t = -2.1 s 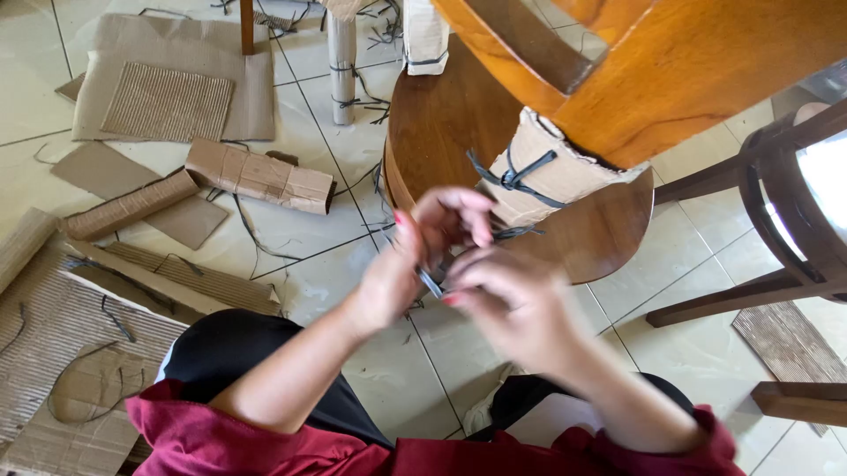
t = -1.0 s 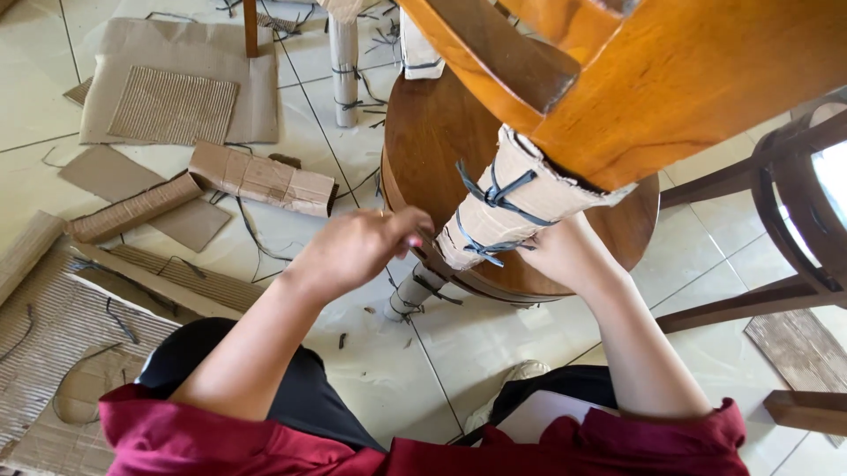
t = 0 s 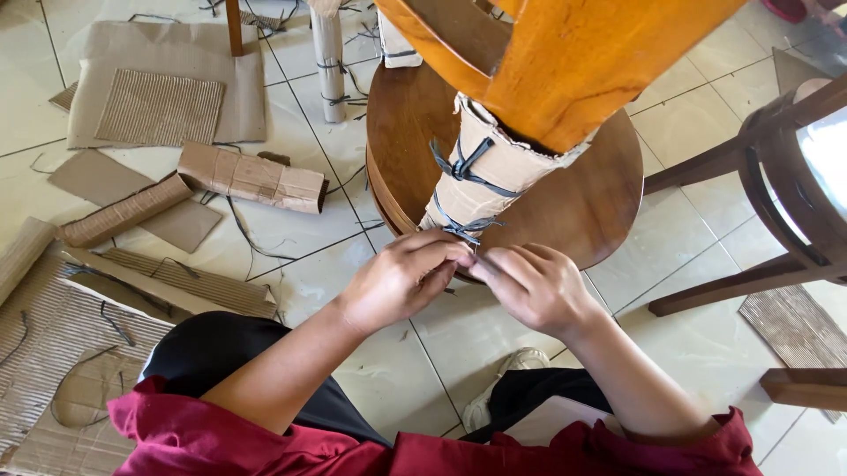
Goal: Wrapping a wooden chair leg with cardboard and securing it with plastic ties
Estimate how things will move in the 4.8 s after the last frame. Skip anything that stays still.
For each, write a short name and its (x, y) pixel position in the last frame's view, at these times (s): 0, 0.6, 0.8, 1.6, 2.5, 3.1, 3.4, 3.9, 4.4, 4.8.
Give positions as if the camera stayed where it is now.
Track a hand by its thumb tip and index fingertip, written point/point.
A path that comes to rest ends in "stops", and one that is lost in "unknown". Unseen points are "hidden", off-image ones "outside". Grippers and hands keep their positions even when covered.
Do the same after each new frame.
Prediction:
left hand: (453, 266)/(468, 260) (456, 261)/(462, 261) (456, 260)/(458, 259) (455, 264)/(457, 268) (441, 244)/(440, 247) (468, 258)/(474, 256) (473, 245)/(472, 235) (467, 247)/(467, 239) (457, 248)/(458, 237) (462, 249)/(460, 234)
right hand: (486, 268)/(478, 262) (463, 264)/(474, 260) (473, 252)/(475, 258) (471, 245)/(463, 245) (467, 247)/(466, 252) (505, 223)/(511, 229) (492, 248)/(492, 257) (473, 250)/(473, 254) (472, 241)/(466, 252) (476, 239)/(470, 248)

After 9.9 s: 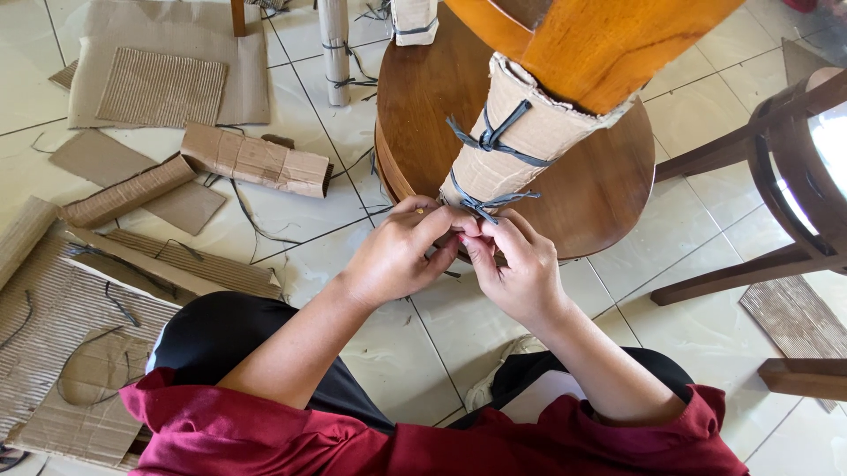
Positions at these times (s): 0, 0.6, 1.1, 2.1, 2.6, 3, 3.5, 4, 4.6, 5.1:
left hand: (454, 240)/(468, 227) (464, 242)/(463, 224) (472, 250)/(474, 246) (453, 255)/(456, 256) (455, 251)/(442, 235) (453, 252)/(451, 229) (451, 237)/(451, 231) (438, 234)/(449, 228) (440, 230)/(446, 227) (440, 241)/(445, 237)
right hand: (469, 230)/(477, 238) (479, 225)/(482, 228) (473, 231)/(486, 242) (481, 245)/(472, 253) (459, 260)/(453, 264) (453, 252)/(451, 251) (462, 236)/(467, 241) (464, 232)/(456, 237) (458, 234)/(457, 234) (453, 238)/(454, 240)

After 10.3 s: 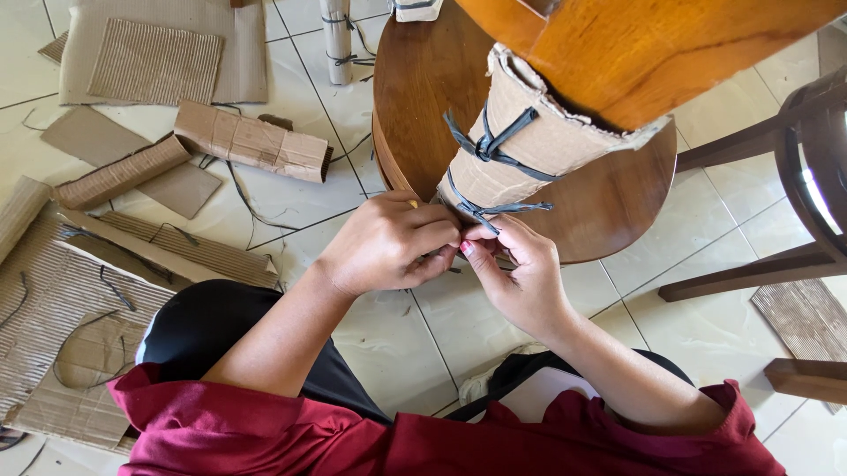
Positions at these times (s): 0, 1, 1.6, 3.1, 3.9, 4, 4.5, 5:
left hand: (454, 238)/(450, 240) (452, 239)/(445, 241) (457, 240)/(449, 243) (454, 241)/(449, 243) (447, 247)/(441, 245) (446, 247)/(441, 244) (444, 249)/(442, 249) (434, 233)/(431, 236)
right hand: (464, 241)/(465, 239) (463, 242)/(462, 242) (468, 238)/(469, 241) (465, 243)/(462, 246) (455, 246)/(455, 248) (454, 247)/(453, 249) (461, 245)/(458, 254) (483, 243)/(481, 241)

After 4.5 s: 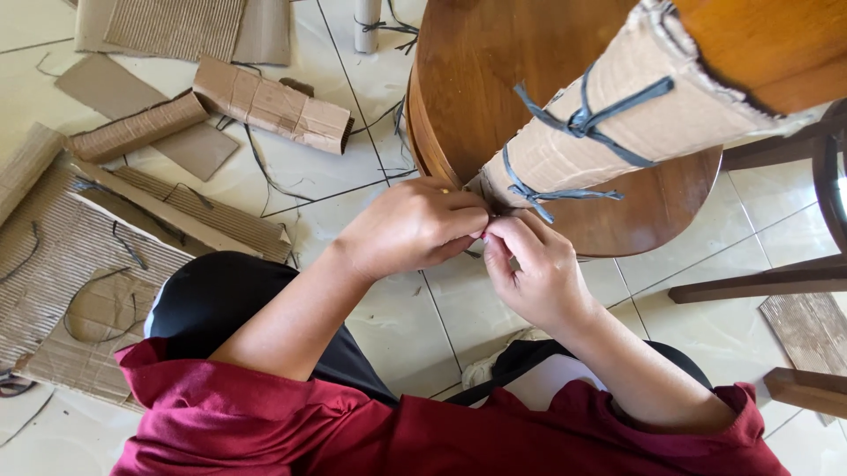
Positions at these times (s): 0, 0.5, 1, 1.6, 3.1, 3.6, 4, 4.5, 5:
dark plastic tie: (490, 219) (498, 220) (495, 228) (497, 224) (511, 228) (512, 233) (504, 227) (500, 223) (496, 222)
left hand: (470, 231)/(469, 230) (461, 212)/(460, 215) (469, 241)/(473, 225) (474, 233)/(482, 222) (502, 245)/(506, 242) (493, 228)/(507, 225) (494, 224)/(498, 227) (489, 220)/(487, 226) (492, 226)/(485, 236)
right hand: (490, 227)/(485, 236) (513, 227)/(512, 225) (508, 231)/(515, 226) (542, 218)/(531, 215) (532, 220)/(540, 225) (519, 236)/(522, 238) (515, 238)/(508, 235) (517, 228)/(502, 238) (519, 226)/(503, 232)

